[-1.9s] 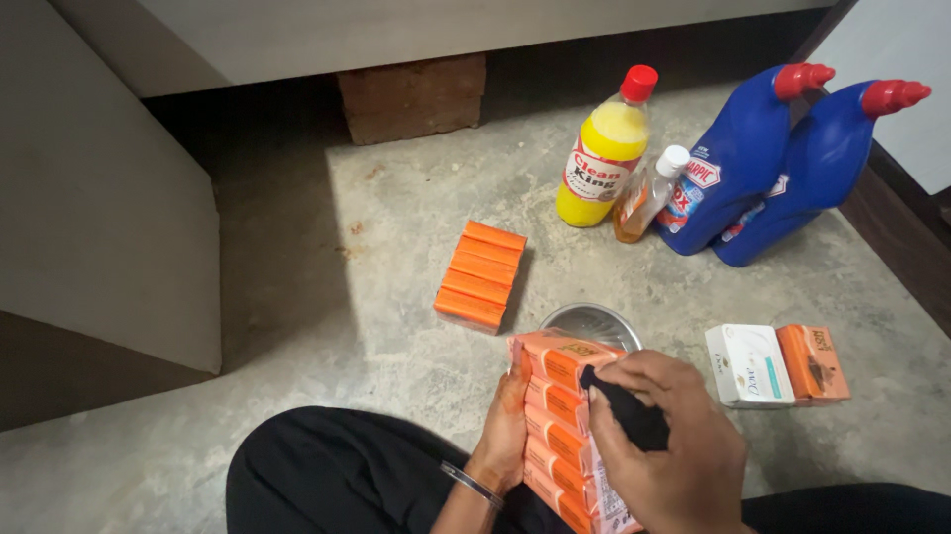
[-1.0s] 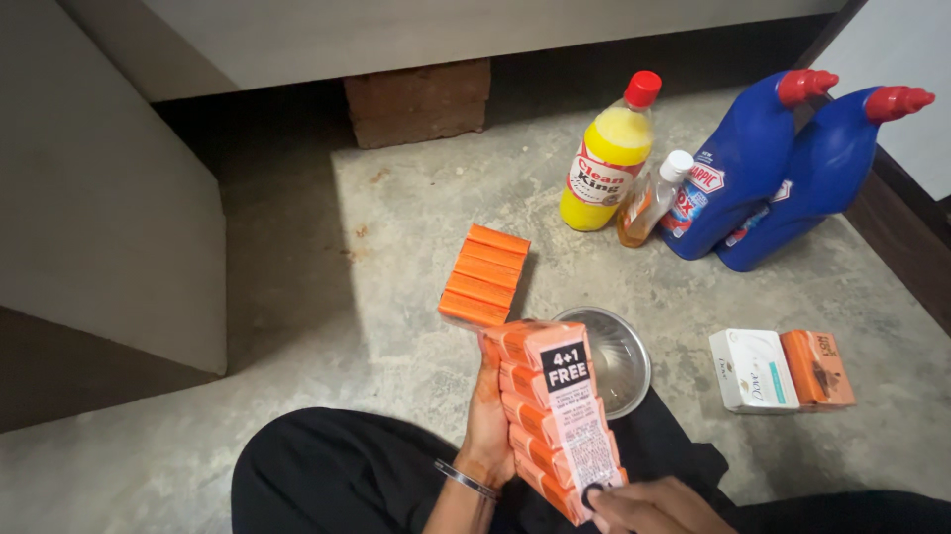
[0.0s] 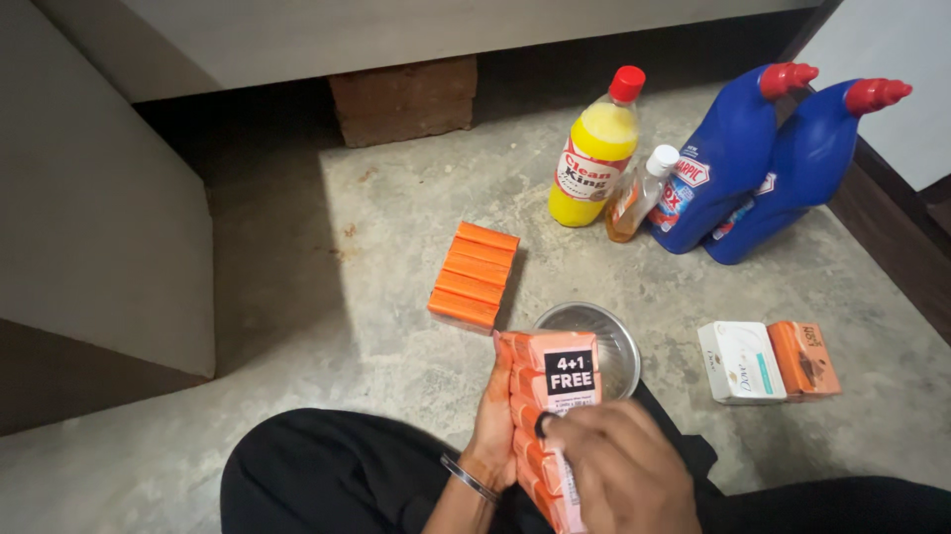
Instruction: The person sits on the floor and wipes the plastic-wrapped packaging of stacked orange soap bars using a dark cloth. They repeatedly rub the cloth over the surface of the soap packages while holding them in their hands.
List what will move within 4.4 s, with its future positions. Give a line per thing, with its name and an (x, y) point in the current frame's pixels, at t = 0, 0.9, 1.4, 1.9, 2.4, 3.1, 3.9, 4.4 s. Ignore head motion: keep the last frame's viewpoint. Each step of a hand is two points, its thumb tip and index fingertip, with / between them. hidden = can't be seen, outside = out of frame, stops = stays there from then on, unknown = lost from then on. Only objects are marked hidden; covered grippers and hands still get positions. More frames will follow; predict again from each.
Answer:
peach-orange soap multipack with 4+1 FREE label: (550, 418) (544, 410) (537, 402) (541, 414) (539, 410) (537, 398) (535, 413) (542, 405)
dark cloth: (545, 426) (575, 410) (569, 439) (581, 436) (551, 434) (560, 431) (559, 309) (574, 430)
left hand: (498, 341)/(566, 345) (497, 339)/(552, 343) (473, 330)/(546, 326) (470, 334)/(542, 329) (481, 335)/(549, 336) (471, 332)/(541, 324) (495, 334)/(561, 334) (478, 333)/(541, 328)
right hand: (575, 437)/(560, 423) (569, 371)/(562, 361) (595, 454)/(580, 435) (601, 452)/(584, 438) (575, 454)/(558, 437) (576, 463)/(562, 438) (532, 391)/(567, 309) (583, 487)/(576, 443)

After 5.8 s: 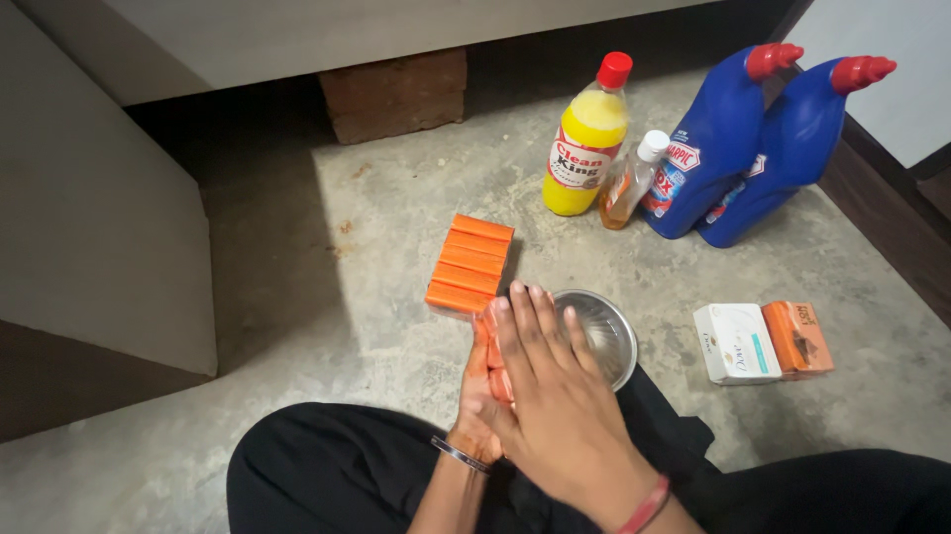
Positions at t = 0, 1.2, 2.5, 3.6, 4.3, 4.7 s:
peach-orange soap multipack with 4+1 FREE label: (499, 374) (517, 382) (551, 400) (511, 369) (518, 373) (508, 373)
dark cloth: hidden (551, 478) (618, 403) (539, 401) (544, 387) (523, 390)
left hand: (477, 324)/(529, 300) (495, 328)/(554, 320) (488, 326)/(556, 323) (456, 328)/(516, 312) (480, 325)/(532, 314) (455, 327)/(508, 313)
right hand: (473, 395)/(506, 300) (494, 360)/(528, 277) (624, 376)/(654, 332) (516, 435)/(546, 349) (513, 360)/(553, 276) (536, 412)/(527, 351)

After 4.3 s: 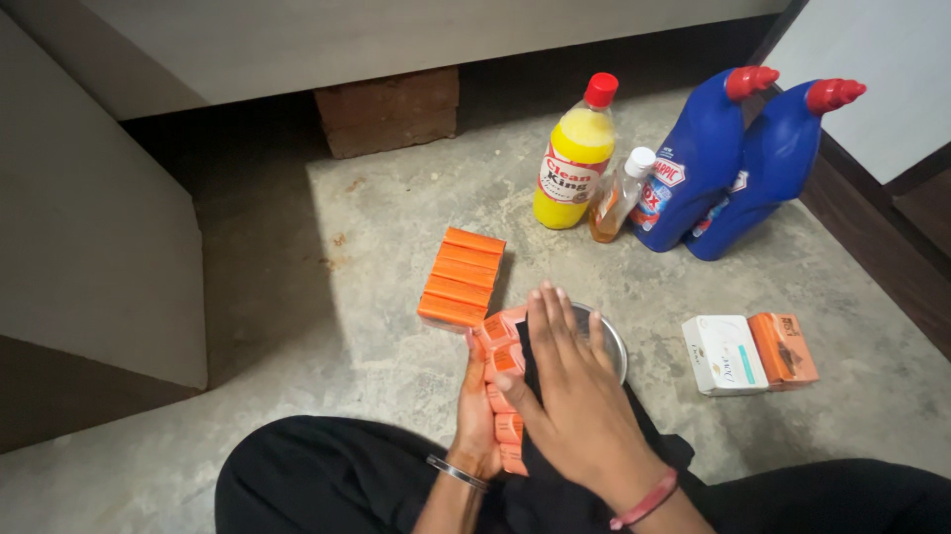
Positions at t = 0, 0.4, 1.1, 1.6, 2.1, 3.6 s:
peach-orange soap multipack with 4+1 FREE label: (508, 386) (498, 386) (523, 409) (531, 418) (540, 422) (543, 422)
dark cloth: (532, 400) (512, 403) (581, 392) (597, 393) (587, 409) (560, 385)
left hand: (470, 338)/(522, 327) (445, 340)/(498, 326) (447, 336)/(516, 320) (460, 340)/(530, 325) (472, 338)/(533, 332) (491, 342)/(540, 334)
right hand: (501, 374)/(540, 291) (525, 425)/(515, 365) (559, 396)/(569, 351) (566, 380)/(575, 346) (582, 376)/(577, 348) (579, 408)/(567, 382)

